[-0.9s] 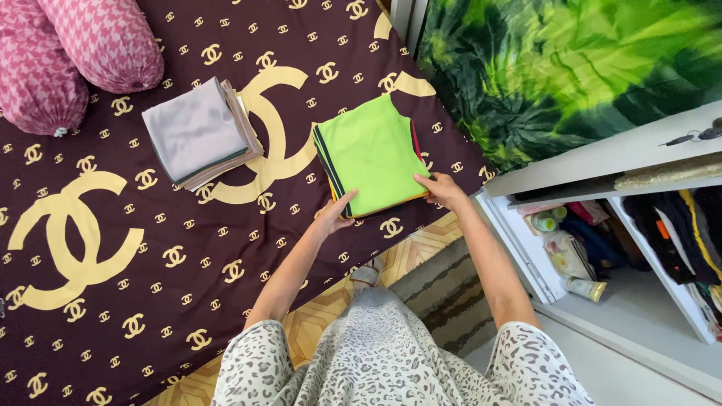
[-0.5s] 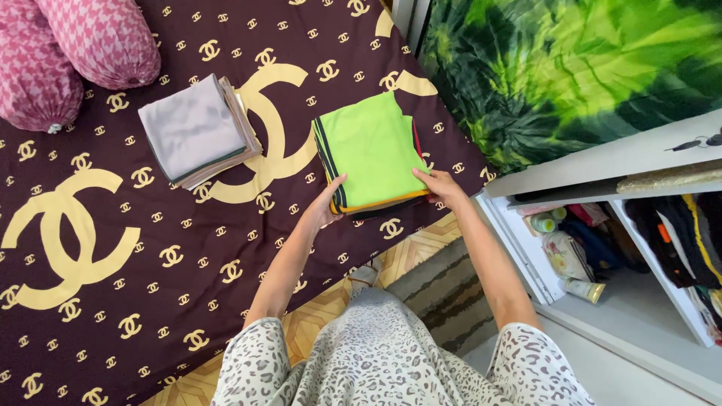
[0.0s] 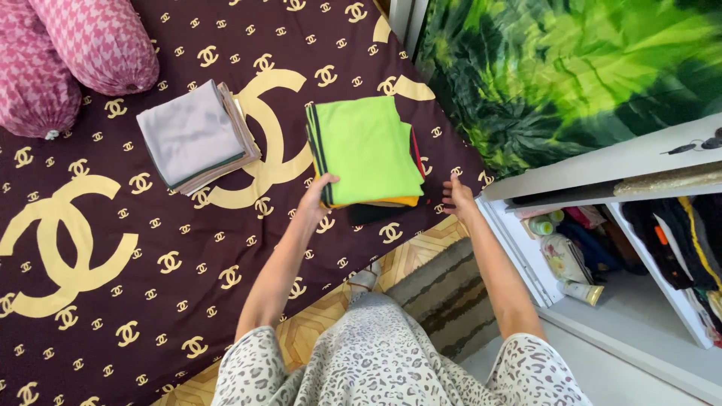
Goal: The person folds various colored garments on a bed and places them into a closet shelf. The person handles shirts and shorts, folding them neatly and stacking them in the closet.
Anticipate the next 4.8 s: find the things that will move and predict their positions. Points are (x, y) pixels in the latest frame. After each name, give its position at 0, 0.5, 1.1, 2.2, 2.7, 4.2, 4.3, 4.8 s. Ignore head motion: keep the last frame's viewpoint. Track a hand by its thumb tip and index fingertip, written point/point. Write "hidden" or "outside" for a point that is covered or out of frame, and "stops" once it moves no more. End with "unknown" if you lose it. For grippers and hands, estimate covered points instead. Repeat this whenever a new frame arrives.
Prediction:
stack of folded clothes with lime green top: (364, 151) (242, 222) (241, 247) (239, 240) stops
folded black garment: (377, 211) (377, 211) (377, 211) (343, 118) (340, 114) (382, 99) (383, 107) (385, 21)
left hand: (341, 178)/(335, 173) (230, 257)/(222, 252) (228, 272)/(202, 274) (276, 220)/(273, 206) (331, 219)/(337, 211) (379, 172)/(368, 167) (380, 178)/(369, 171) (390, 177)/(389, 166)
right hand: (455, 174)/(445, 184) (449, 183)/(448, 189) (405, 208)/(393, 172) (405, 149)/(403, 144) (403, 184)/(393, 173) (441, 179)/(443, 151) (447, 173)/(440, 146) (387, 148)/(385, 144)

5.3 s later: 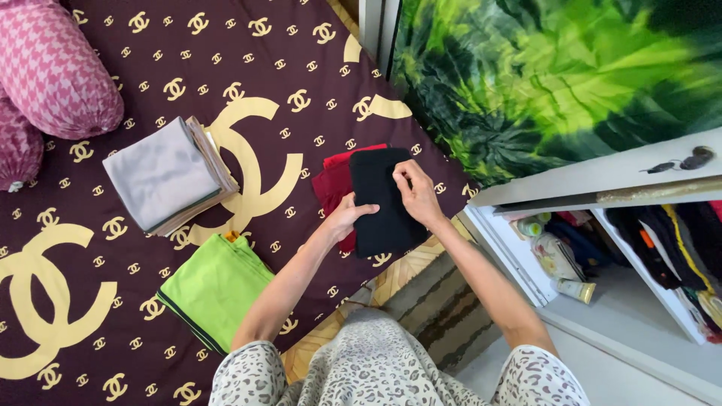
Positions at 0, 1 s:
folded black garment: (386, 201) (440, 204)
left hand: (381, 209)/(380, 194) (435, 206)/(425, 188)
right hand: (392, 176)/(391, 178) (555, 267)/(538, 267)

